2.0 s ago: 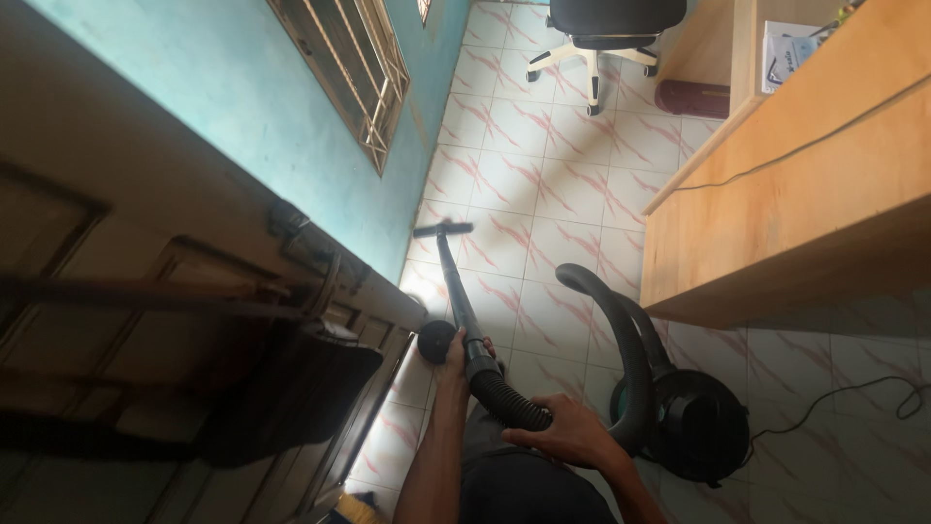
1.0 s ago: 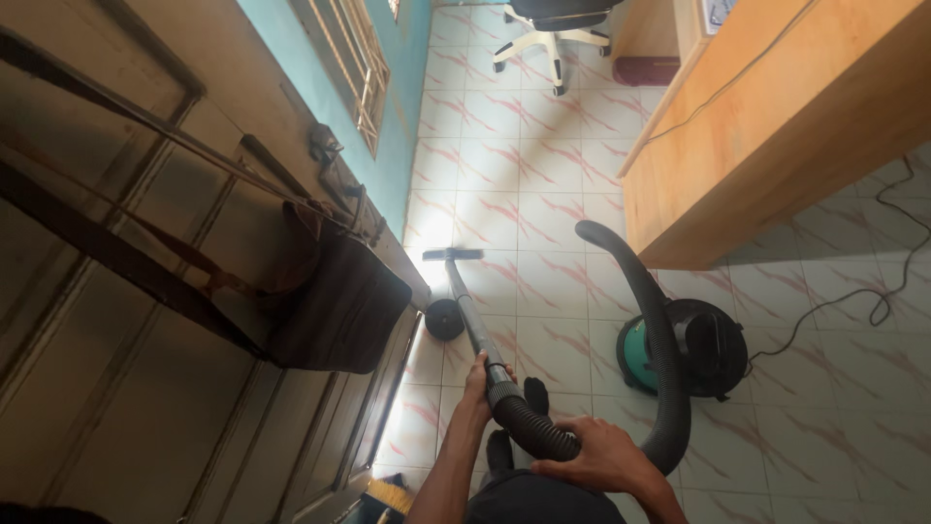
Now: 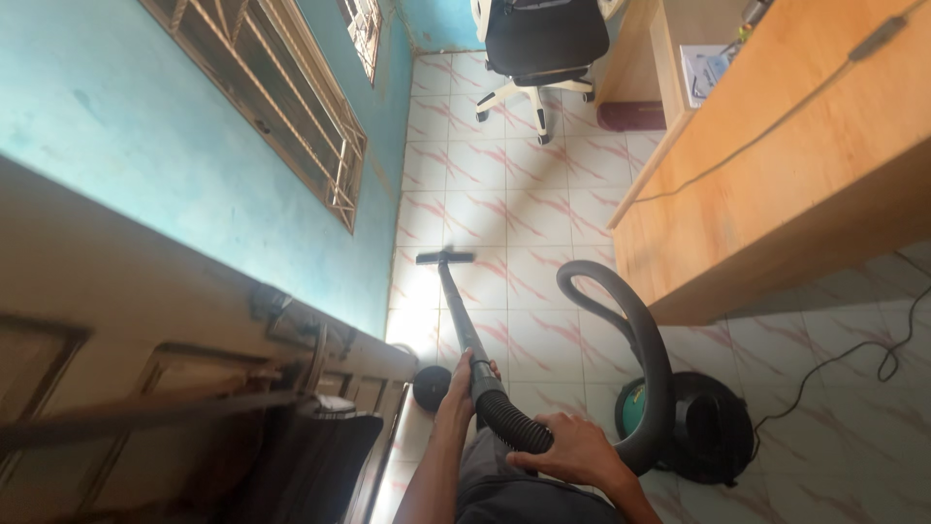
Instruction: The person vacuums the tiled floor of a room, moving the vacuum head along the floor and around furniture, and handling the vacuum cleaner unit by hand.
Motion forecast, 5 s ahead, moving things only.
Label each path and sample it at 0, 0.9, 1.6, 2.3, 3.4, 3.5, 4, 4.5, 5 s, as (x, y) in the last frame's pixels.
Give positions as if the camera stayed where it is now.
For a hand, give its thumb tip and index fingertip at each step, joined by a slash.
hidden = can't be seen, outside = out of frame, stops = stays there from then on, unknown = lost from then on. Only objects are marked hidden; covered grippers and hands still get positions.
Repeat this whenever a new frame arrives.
vacuum wand with floor head and hose: (470, 342) (453, 173) (443, 94) (433, 44) (425, 19) (428, 25) (446, 48) (448, 87) (458, 150)
left hand: (468, 347)/(489, 359) (458, 196)/(475, 202) (447, 117)/(465, 127) (443, 85)/(459, 92) (430, 60)/(448, 65) (433, 66)/(450, 70) (452, 91)/(471, 93) (455, 128)/(476, 130) (462, 180)/(482, 185)
right hand: (513, 463)/(534, 438) (484, 210)/(506, 210) (472, 109)/(489, 118) (458, 50)/(477, 65) (448, 24)/(467, 40) (454, 28)/(472, 43) (474, 43)/(492, 59) (483, 90)/(499, 102) (493, 173)/(511, 181)

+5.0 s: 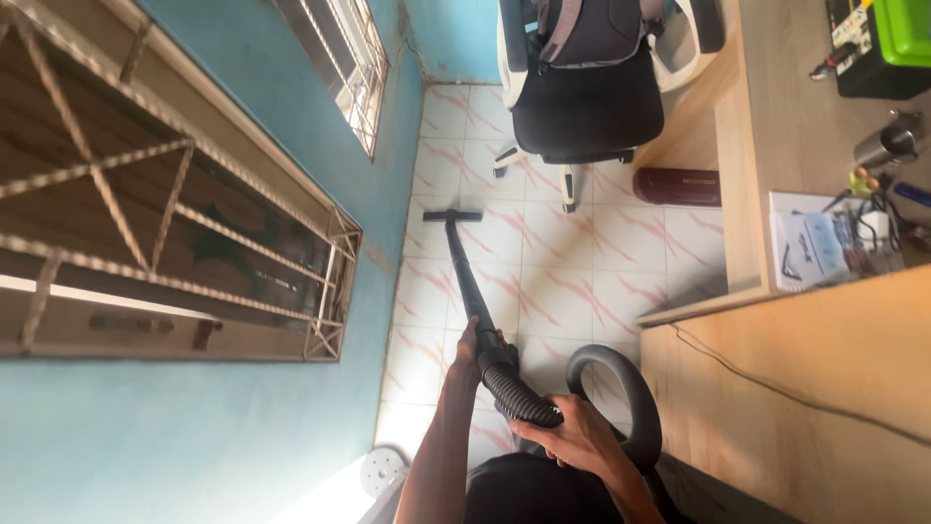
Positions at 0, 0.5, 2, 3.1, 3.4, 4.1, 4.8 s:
vacuum wand with floor head and hose: (477, 310) (472, 379) outside outside outside (486, 411) (503, 290)
left hand: (474, 315)/(496, 328) (469, 373)/(489, 388) outside outside outside (483, 406)/(502, 424) (494, 299)/(518, 315)
right hand: (514, 428)/(533, 425) outside outside outside outside outside (533, 418)/(562, 398)

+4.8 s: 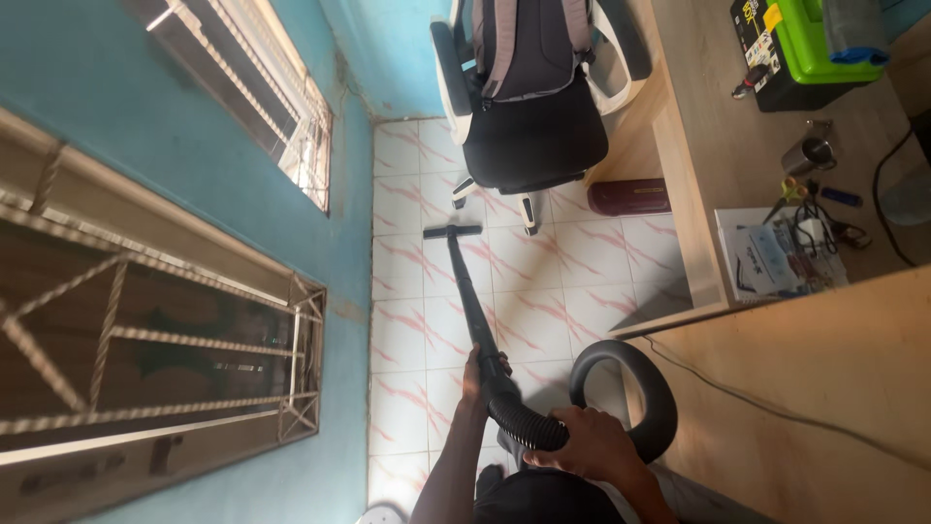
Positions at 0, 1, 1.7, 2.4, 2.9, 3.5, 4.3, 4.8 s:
vacuum wand with floor head and hose: (479, 329) (465, 220) (419, 181) (437, 181) (431, 175) (420, 177) (456, 224) (455, 254)
left hand: (475, 337)/(501, 348) (466, 247)/(488, 257) (431, 208)/(439, 220) (430, 206)/(450, 215) (424, 200)/(447, 216) (408, 200)/(432, 214) (449, 253)/(471, 264) (446, 273)/(469, 284)
right hand: (527, 461)/(554, 431) (506, 297)/(529, 293) (447, 256)/(464, 271) (444, 243)/(468, 256) (447, 239)/(459, 260) (439, 254)/(456, 265) (490, 300)/(505, 322) (501, 331)/(513, 346)

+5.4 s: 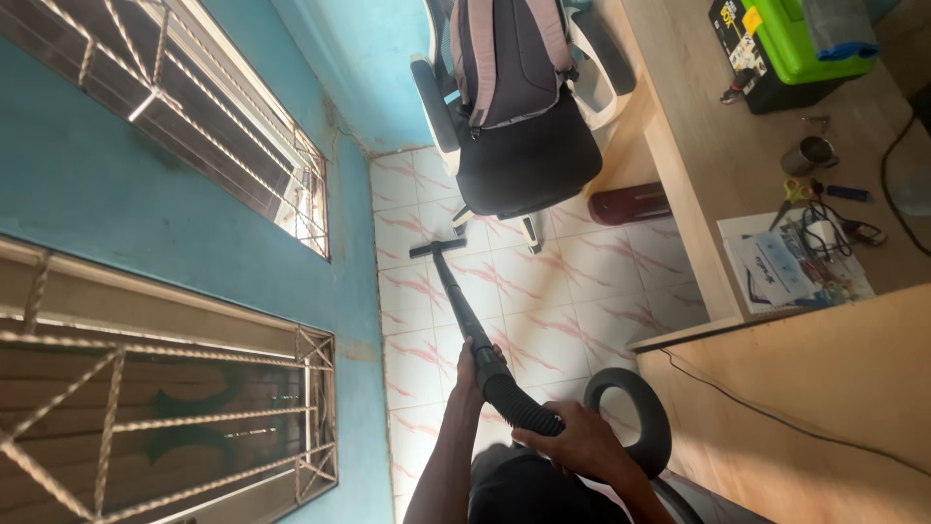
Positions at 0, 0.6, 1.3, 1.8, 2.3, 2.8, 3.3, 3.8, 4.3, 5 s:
vacuum wand with floor head and hose: (470, 327) (472, 410) outside outside outside outside outside outside outside outside
left hand: (469, 337)/(492, 346) (481, 402)/(507, 414) (504, 501)/(530, 513) outside outside outside outside outside outside outside
right hand: (515, 436)/(538, 440) outside outside outside outside outside outside outside outside outside

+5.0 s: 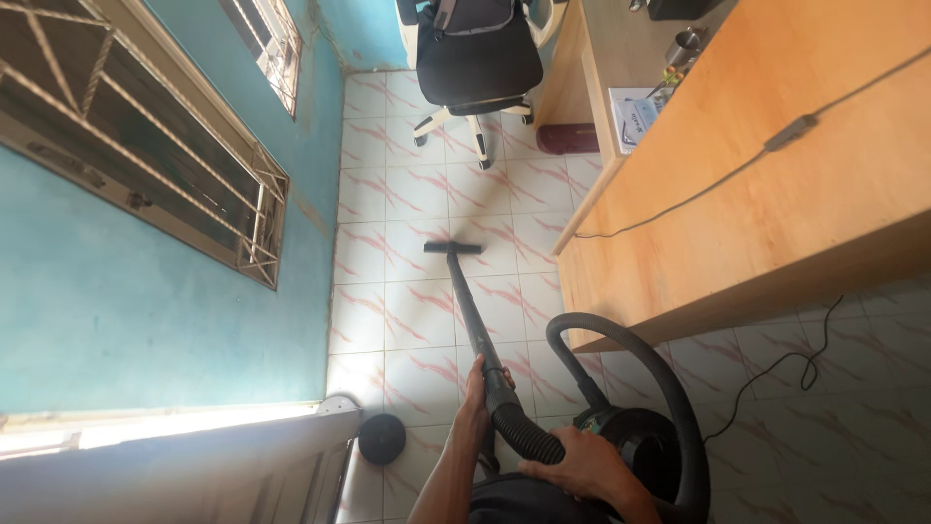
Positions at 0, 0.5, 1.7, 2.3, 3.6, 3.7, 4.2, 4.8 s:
vacuum wand with floor head and hose: (480, 341) (464, 257) (422, 144) (422, 147) (432, 210) (438, 221) (466, 280) (463, 391)
left hand: (480, 352)/(502, 365) (465, 280)/(486, 292) (422, 174)/(442, 184) (417, 175)/(437, 184) (426, 241)/(448, 251) (434, 251)/(456, 260) (460, 301)/(484, 313) (461, 403)/(487, 418)
right hand: (523, 467)/(549, 462) (492, 345)/(521, 355) (436, 183)/(455, 201) (427, 184)/(450, 205) (448, 284)/(473, 295) (459, 298)/(482, 310) (492, 383)/(519, 387) outside

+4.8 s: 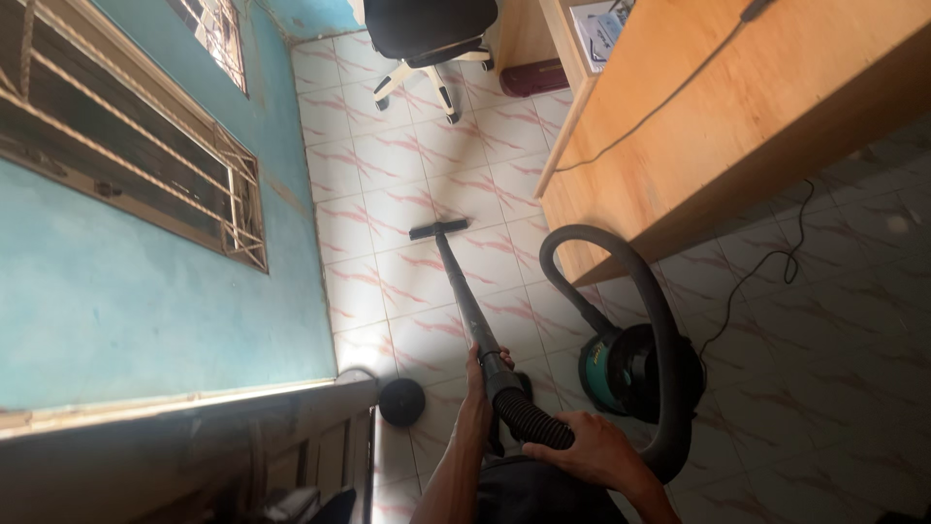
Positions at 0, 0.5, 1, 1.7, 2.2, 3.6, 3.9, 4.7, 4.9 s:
vacuum wand with floor head and hose: (476, 322) (511, 411) (565, 482) (557, 434) (536, 353) (498, 171) (496, 175) (525, 261) (530, 298)
left hand: (474, 338)/(501, 346) (501, 416)/(528, 423) (552, 479)/(580, 486) (542, 431)/(571, 440) (526, 364)/(559, 372) (508, 246)/(502, 253) (507, 240)/(503, 248) (526, 282)/(543, 293) (530, 307)/(550, 321)
right hand: (529, 450)/(556, 435) outside outside outside (601, 491)/(623, 478) (524, 231)/(547, 236) (519, 237)/(542, 242) (565, 352)/(580, 363) (578, 406)/(599, 422)

